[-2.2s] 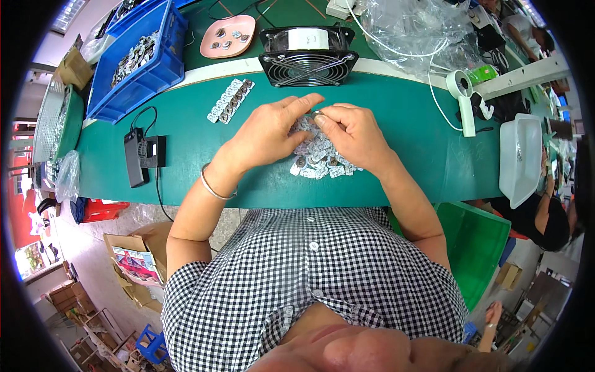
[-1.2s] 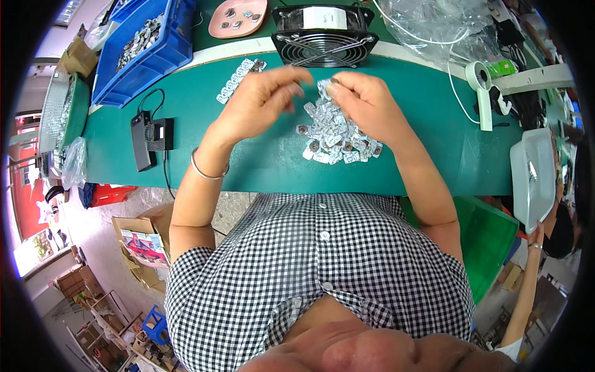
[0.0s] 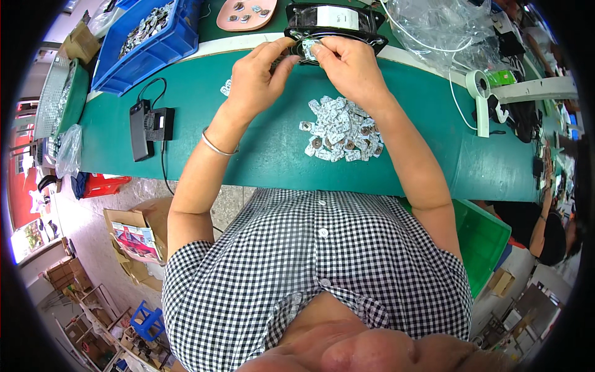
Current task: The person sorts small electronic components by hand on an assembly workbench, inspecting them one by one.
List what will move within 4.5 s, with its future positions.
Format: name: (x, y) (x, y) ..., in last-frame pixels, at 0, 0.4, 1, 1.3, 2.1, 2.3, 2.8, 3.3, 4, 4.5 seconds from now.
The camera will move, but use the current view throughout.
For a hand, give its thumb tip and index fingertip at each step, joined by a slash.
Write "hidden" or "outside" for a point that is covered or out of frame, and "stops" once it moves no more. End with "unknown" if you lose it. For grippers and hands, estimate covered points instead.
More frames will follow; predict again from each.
short strip of white circuit boards: hidden hidden (325, 109) (322, 101) (309, 83) (306, 79) (298, 69) (323, 106) (323, 102) (301, 81)
silver coin cell battery: (316, 45) (337, 80) (335, 106) (341, 97) (334, 71) (331, 67) (325, 54) (348, 102) (342, 98) (344, 84)
small white circuit board: (310, 49) (330, 82) hidden hidden hidden hidden hidden hidden hidden hidden
small white circuit board: hidden hidden hidden hidden (327, 74) (325, 70) (318, 57) (344, 101) hidden hidden
left hand: (294, 59)/(294, 44) (320, 93)/(320, 79) (331, 124)/(354, 86) (334, 116)/(343, 79) (310, 81)/(317, 63) (308, 74)/(314, 60) (310, 70)/(306, 56) (323, 114)/(330, 98) (328, 108)/(323, 108) (313, 86)/(323, 75)
right hand: (314, 48)/(322, 62) (335, 81)/(344, 94) (334, 114)/(338, 119) (341, 98)/(347, 106) (332, 76)/(339, 93) (329, 71)/(337, 85) (323, 59)/(331, 73) (349, 109)/(353, 112) (342, 104)/(351, 113) (340, 88)/(351, 102)

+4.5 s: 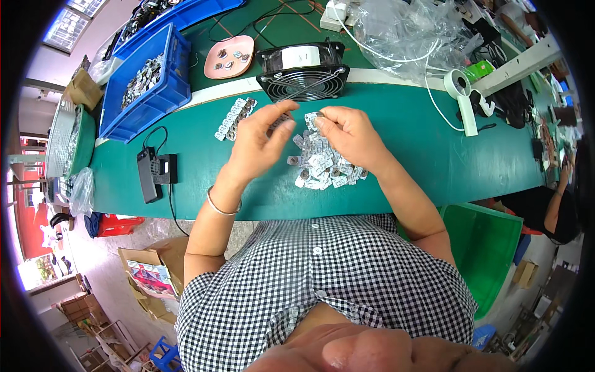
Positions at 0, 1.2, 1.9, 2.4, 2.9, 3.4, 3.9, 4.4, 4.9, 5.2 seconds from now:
short strip of white circuit boards: (280, 121) hidden hidden (295, 143) (294, 145) (300, 144) (306, 143) hidden hidden hidden
silver coin cell battery: (319, 116) (320, 99) hidden hidden hidden hidden (316, 131) (318, 112) (310, 103) (306, 91)
small white circuit board: (312, 121) (313, 102) (309, 130) hidden hidden hidden hidden hidden hidden hidden
small white circuit board: hidden hidden hidden hidden hidden hidden (310, 134) (312, 115) (303, 107) (300, 95)
left hand: (290, 124)/(298, 112) (304, 115)/(301, 103) (302, 133)/(301, 129) (302, 148)/(315, 118) (305, 146)/(316, 116) (300, 145)/(300, 138) (306, 141)/(304, 157) (295, 123)/(300, 102) (291, 111)/(294, 98) (292, 107)/(286, 89)
right hand: (316, 121)/(329, 132) (316, 103)/(327, 117) (316, 136)/(325, 143) (310, 142)/(320, 150) (308, 140)/(319, 150) (310, 141)/(320, 147) (316, 133)/(326, 148) (316, 115)/(326, 125) (308, 108)/(320, 117) (306, 95)/(318, 106)

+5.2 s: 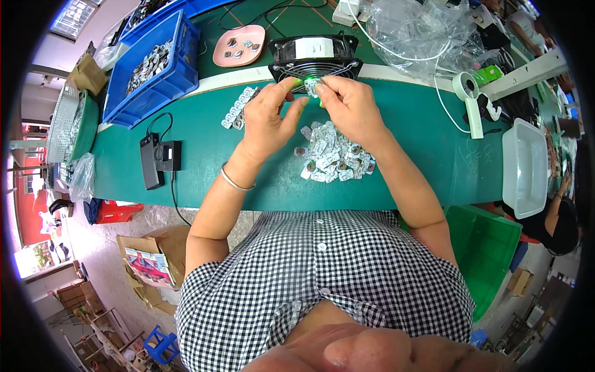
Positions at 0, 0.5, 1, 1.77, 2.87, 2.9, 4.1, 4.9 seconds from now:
strip of small white circuit boards: (236, 107) (236, 107) (236, 107) (236, 107) (236, 107) (236, 107) (243, 99) (308, 117)
silver coin cell battery: (318, 84) (327, 89) (340, 133) (332, 131) (330, 89) (329, 89) (379, 132) (335, 134)
small white circuit board: (311, 86) (320, 92) (335, 133) hidden hidden hidden hidden hidden
small white circuit board: hidden hidden hidden (324, 134) (323, 91) (323, 91) hidden hidden
left hand: (302, 99)/(298, 80) (314, 104)/(310, 91) (327, 135)/(328, 126) (315, 142)/(339, 108) (311, 100)/(311, 85) (313, 101)/(312, 86) (242, 104)/(235, 102) (284, 119)/(289, 108)
right hand: (318, 88)/(329, 99) (324, 91)/(333, 106) (342, 134)/(349, 140) (329, 138)/(329, 149) (328, 91)/(336, 103) (328, 91)/(336, 103) (377, 134)/(375, 131) (331, 142)/(324, 141)

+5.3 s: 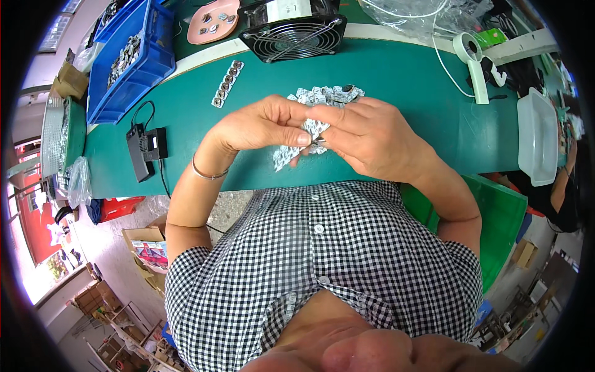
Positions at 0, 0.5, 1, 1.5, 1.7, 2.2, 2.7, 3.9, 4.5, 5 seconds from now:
strip of small white circuit boards: (297, 145) (307, 113) (306, 117) (296, 116) (287, 99) hidden hidden (316, 113) (310, 109) (301, 95)
silver coin cell battery: (320, 140) (335, 106) (331, 112) (319, 103) (326, 80) (315, 67) (315, 47) (321, 108) (334, 90) (330, 79)
small white circuit board: hidden hidden hidden (313, 106) (318, 84) (309, 71) (307, 51) hidden hidden hidden
small white circuit board: hidden hidden hidden hidden hidden hidden hidden hidden (326, 93) (322, 82)
left hand: (306, 138)/(322, 134) (309, 124)/(313, 112) (308, 128)/(312, 117) (304, 120)/(305, 127) (297, 94)/(302, 91) (292, 75)/(298, 60) (300, 67)/(294, 49) (321, 123)/(341, 83) (317, 111)/(313, 118) (306, 90)/(314, 69)
right hand: (334, 145)/(330, 140) (337, 110)/(337, 119) (328, 117)/(336, 127) (317, 105)/(325, 122) (319, 87)/(324, 104) (312, 70)/(321, 86) (313, 50)/(320, 61) (322, 114)/(331, 121) (330, 95)/(337, 113) (326, 84)/(339, 100)

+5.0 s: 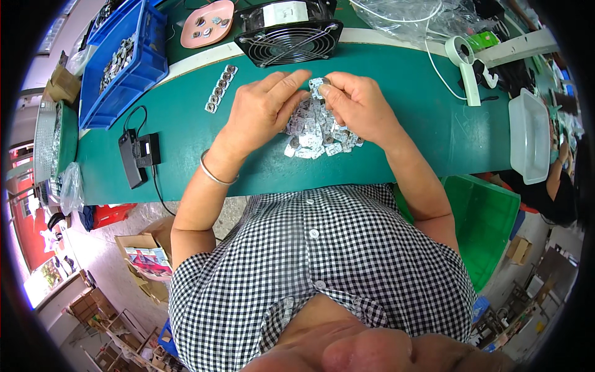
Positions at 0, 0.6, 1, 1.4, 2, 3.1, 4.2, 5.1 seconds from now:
strip of small white circuit boards: (296, 102) (288, 87) (283, 78) (292, 90) (305, 109) (283, 87) (277, 74) (296, 105)
silver coin cell battery: (324, 84) (316, 67) (317, 56) (322, 74) (313, 104) (321, 82) (305, 55) (310, 100)
small white circuit board: (316, 87) (309, 71) (309, 59) (314, 78) hidden hidden hidden hidden
small white circuit board: hidden hidden hidden hidden hidden (312, 86) (297, 59) hidden
left hand: (301, 95)/(309, 74) (293, 75)/(297, 61) (299, 79)/(295, 57) (306, 91)/(305, 78) (313, 125)/(327, 80) (291, 88)/(300, 72) (292, 77)/(286, 59) (304, 114)/(319, 75)
right hand: (321, 89)/(334, 105) (314, 72)/(329, 81) (312, 61)/(321, 78) (319, 78)/(325, 93) (316, 108)/(321, 115) (317, 87)/(331, 96) (303, 58)/(314, 72) (308, 105)/(319, 112)

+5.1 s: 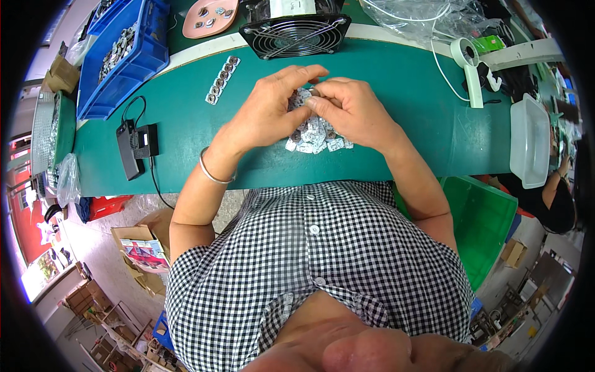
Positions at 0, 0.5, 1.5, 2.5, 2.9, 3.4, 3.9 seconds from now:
strip of small white circuit boards: (299, 99) (297, 108) hidden (272, 82) (294, 92) (296, 89) (299, 92)
silver coin cell battery: (314, 94) (321, 82) (301, 48) (309, 71) (314, 85) (314, 83) (315, 81)
small white circuit board: hidden (313, 86) (294, 52) (300, 74) hidden hidden hidden
left hand: (307, 108)/(324, 69) (299, 98)/(301, 108) (281, 60)/(281, 43) (292, 79)/(292, 65) (292, 98)/(321, 59) (307, 92)/(318, 55) (297, 90)/(288, 110)
right hand: (311, 99)/(322, 106) (318, 87)/(327, 100) (300, 53)/(314, 64) (307, 75)/(318, 89) (318, 88)/(317, 91) (312, 87)/(317, 96) (309, 86)/(316, 99)

